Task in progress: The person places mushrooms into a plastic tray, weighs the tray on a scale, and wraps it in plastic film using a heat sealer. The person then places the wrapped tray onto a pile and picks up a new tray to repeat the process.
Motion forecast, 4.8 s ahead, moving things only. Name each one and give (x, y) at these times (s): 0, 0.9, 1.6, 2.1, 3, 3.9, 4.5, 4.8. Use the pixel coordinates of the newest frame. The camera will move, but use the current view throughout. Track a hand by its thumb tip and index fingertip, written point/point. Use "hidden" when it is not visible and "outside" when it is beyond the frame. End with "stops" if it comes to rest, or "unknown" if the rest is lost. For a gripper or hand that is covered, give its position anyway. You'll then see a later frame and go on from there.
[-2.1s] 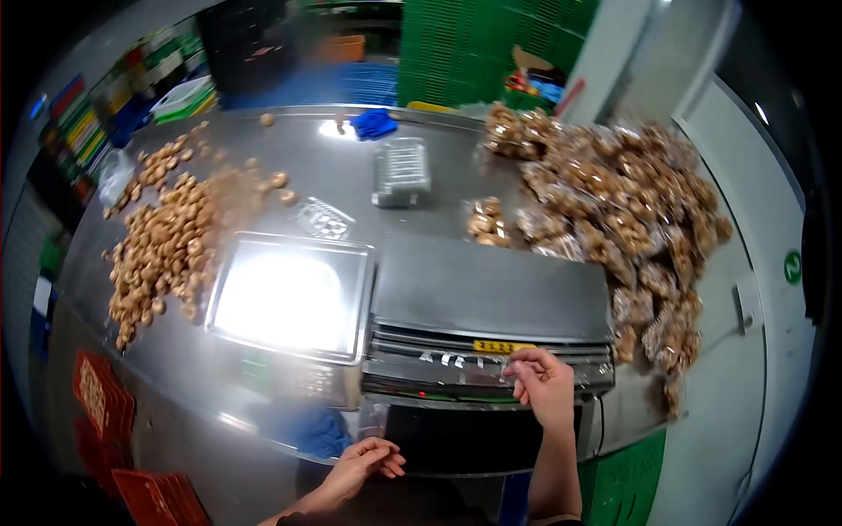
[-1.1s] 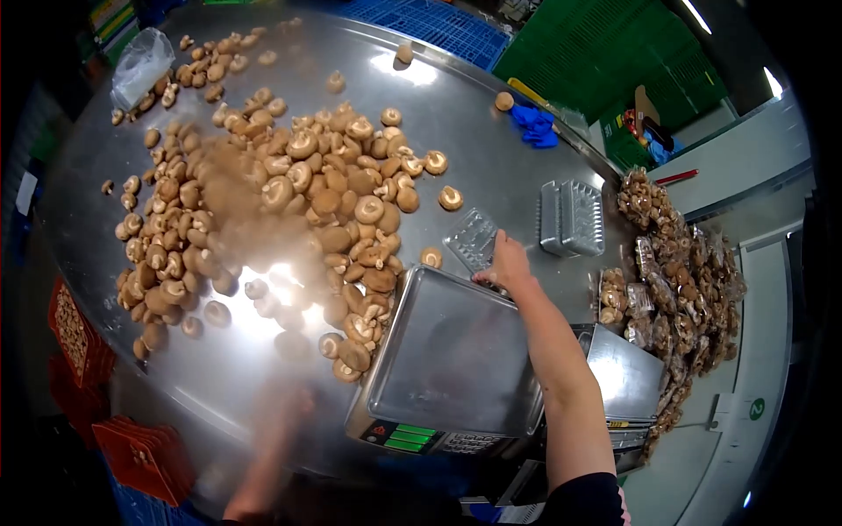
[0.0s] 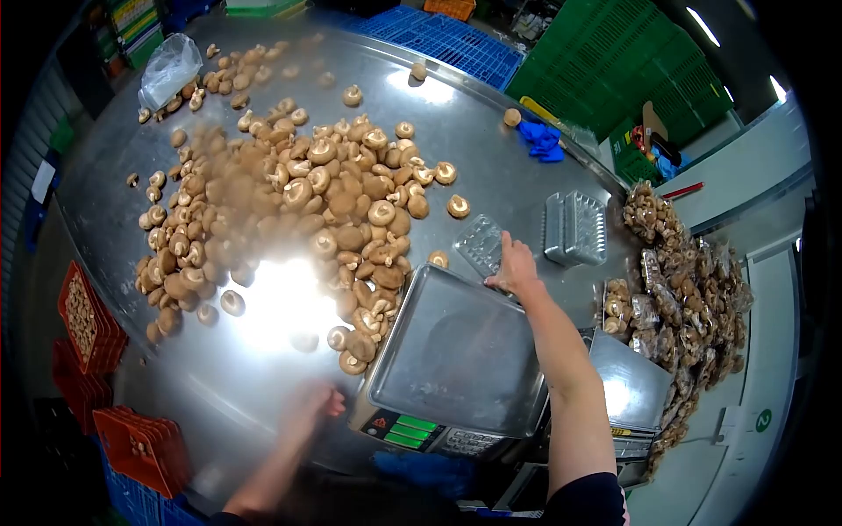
clear plastic tray: (484, 247) (272, 408) (295, 272) (280, 294) (459, 383) stops
brown mushroom: hidden hidden hidden hidden (478, 274) (513, 325) (549, 386) (539, 395)
round brown mushroom: hidden hidden hidden hidden (470, 308) (435, 333) (422, 327) (422, 329)
left hand: (326, 388)/(331, 389) (233, 403)/(237, 401) (263, 258)/(272, 249) (234, 299)/(237, 289) (404, 387)/(400, 374) (412, 334)/(444, 325) (346, 307)/(348, 290) (398, 334)/(438, 326)
right hand: (488, 282)/(507, 235) (311, 399)/(324, 369) (335, 271)/(329, 271) (319, 311)/(317, 296) (497, 408)/(507, 389) (508, 333)/(522, 311) (549, 386)/(554, 368) (538, 394)/(545, 367)

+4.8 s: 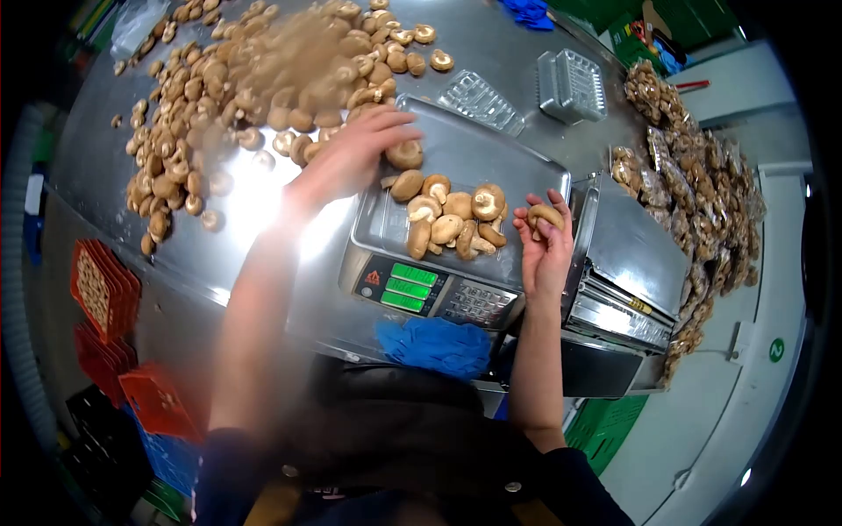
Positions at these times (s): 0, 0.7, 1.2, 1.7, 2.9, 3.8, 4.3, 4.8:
clear plastic tray: (451, 221) (451, 221) (451, 221) (451, 221) (559, 251) (663, 270) (672, 281) (668, 282)
brown mushroom: (545, 217) (551, 241) hidden hidden hidden hidden hidden hidden
left hand: (374, 150)/(415, 135) (269, 254)/(252, 225) (318, 290)/(334, 287) (339, 223)/(345, 212) (494, 244)/(521, 193) (663, 246)/(663, 222) (660, 295)/(678, 253) (657, 293)/(672, 261)
right hand: (544, 223)/(549, 193) (555, 244)/(557, 219) (339, 334)/(337, 293) (478, 296)/(480, 280) (599, 260)/(608, 234) (683, 272)/(685, 261) (686, 290)/(692, 269) (684, 311)/(691, 290)

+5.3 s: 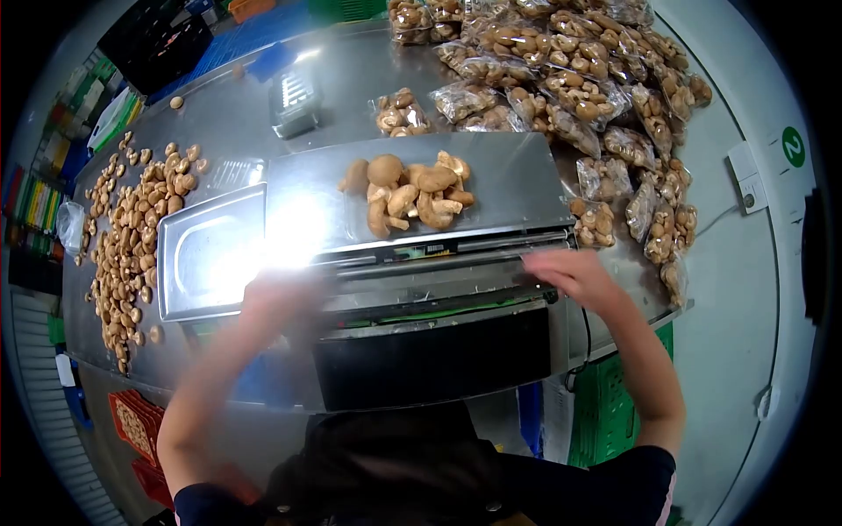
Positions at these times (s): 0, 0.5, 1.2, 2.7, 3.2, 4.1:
clear plastic tray: (413, 193) (411, 193) (417, 352) (367, 485) (599, 238) hidden
sheet of clear plastic film: (421, 277) (411, 184) (423, 344) (369, 484) (599, 238) hidden
left hand: (307, 301)/(315, 291) (369, 185)/(347, 148) (368, 355)/(357, 338) (391, 442)/(409, 443) (334, 404)/(348, 405) (103, 364)/(104, 358)
right hand: (543, 274)/(532, 269) (460, 156)/(471, 137) (488, 333)/(495, 334) (410, 467)/(394, 456) (636, 278)/(614, 264) (159, 335)/(162, 338)

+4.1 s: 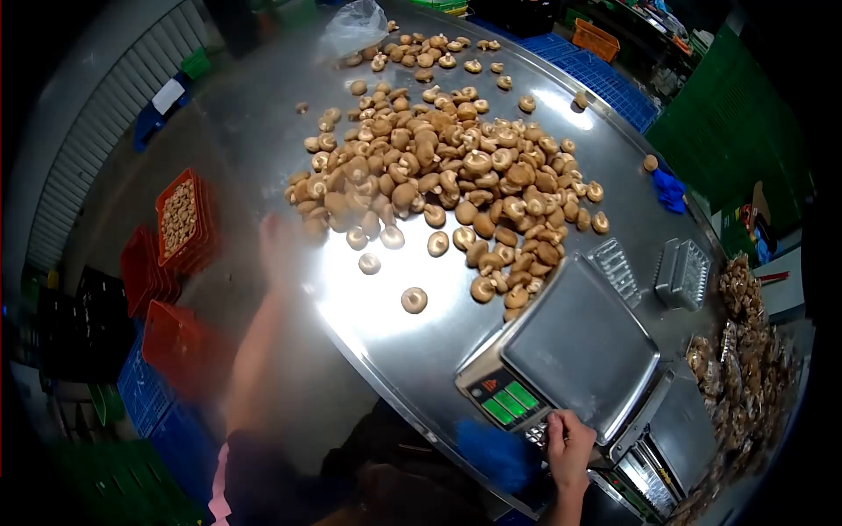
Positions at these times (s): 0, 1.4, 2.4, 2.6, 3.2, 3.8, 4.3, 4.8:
clear plastic tray: (614, 271) (612, 265) (387, 324) (398, 315) (439, 233) (490, 277) (591, 353) (616, 368)
large brown mushroom: hidden hidden (459, 233) (459, 233) (471, 223) (530, 275) (627, 346) (662, 349)
left hand: (280, 227)/(283, 216) (425, 237)/(391, 203) (343, 301)/(345, 304) (360, 299)/(363, 297) (404, 234)/(408, 228) (435, 279)/(440, 269) (544, 331)/(551, 318) (565, 323)/(564, 307)
right hand: (553, 417)/(550, 421) (611, 292)/(633, 267) (428, 346)/(415, 349) (427, 342)/(430, 333) (475, 258)/(484, 248) (534, 317)/(542, 300) (600, 391)/(607, 380) (648, 360)/(664, 341)

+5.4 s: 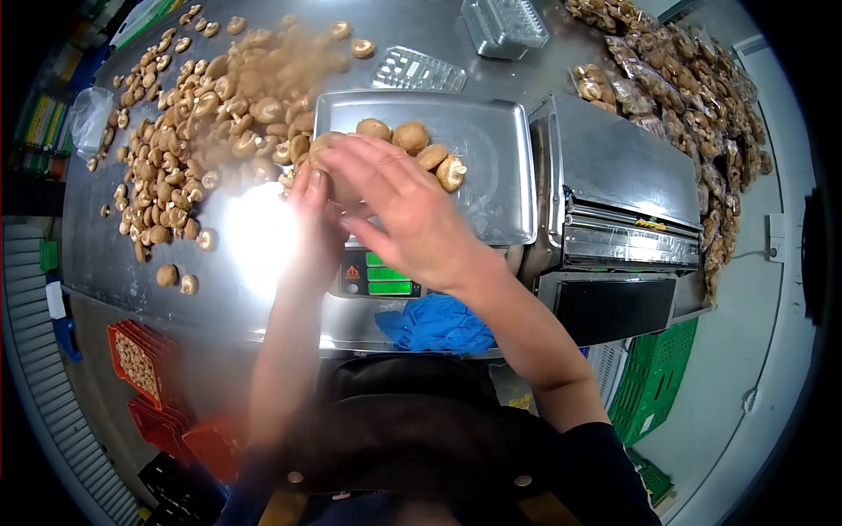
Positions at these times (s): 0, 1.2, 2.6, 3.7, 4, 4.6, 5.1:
clear plastic tray: (405, 167) (405, 167) (405, 167) (604, 241) (574, 309) (508, 372) (482, 444)
large brown mushroom: (334, 160) (421, 154) (421, 154) (612, 247) (586, 314) (511, 358) (482, 465)
sheet of clear plastic film: hidden (628, 246) (628, 246) (644, 238) (609, 303) (541, 366) (541, 433)
left hand: (318, 170)/(341, 141) (363, 187)/(331, 138) (634, 219)/(656, 200) (671, 237)/(660, 216) (638, 301)/(625, 296) (488, 357)/(481, 376) (574, 377)/(568, 371)
right hand: (351, 218)/(333, 148) (485, 166)/(498, 131) (703, 237)/(709, 219) (715, 232)/(711, 237) (676, 290)/(672, 292) (630, 343)/(628, 359) (589, 396)/(574, 400)

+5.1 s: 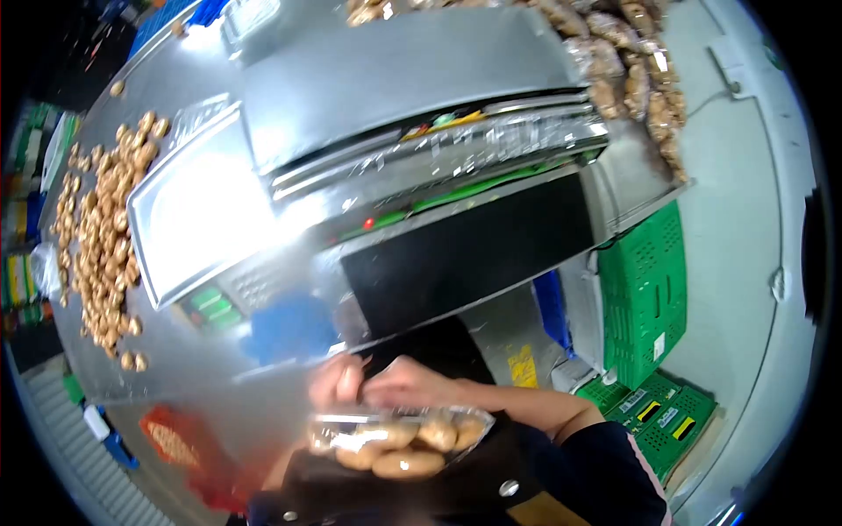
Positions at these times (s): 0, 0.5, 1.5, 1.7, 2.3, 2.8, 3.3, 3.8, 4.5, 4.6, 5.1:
clear plastic tray: (399, 441) (398, 390) hidden hidden hidden hidden hidden hidden hidden hidden hidden
clear plastic tray: (200, 118) (200, 118) (200, 118) (200, 118) (196, 124) (220, 110) (143, 126) (170, 339) (189, 350) (192, 353) (201, 331)
large brown mushroom: (408, 463) (422, 401) hidden hidden hidden hidden hidden hidden hidden hidden hidden
sheet of clear plastic film: (399, 437) (413, 398) hidden hidden hidden hidden hidden hidden hidden hidden hidden
left hand: (361, 378)/(359, 369) (474, 375)/(484, 369) (295, 362)/(309, 356) (217, 373)/(225, 368) (146, 396)/(150, 392) (137, 353)/(141, 351) (123, 342)/(127, 336) (133, 369)/(138, 369) (152, 377)/(156, 373) (156, 380)/(158, 376) (169, 373)/(173, 370)
right hand: (371, 406)/(360, 409) (497, 382)/(464, 369) (285, 254)/(341, 272) (169, 274)/(205, 290) (157, 149)/(155, 127) (189, 140)/(179, 103) (100, 182)/(86, 142) (133, 329)/(151, 320) (114, 314)/(123, 314) (115, 311)/(122, 314) (139, 412)/(141, 410)

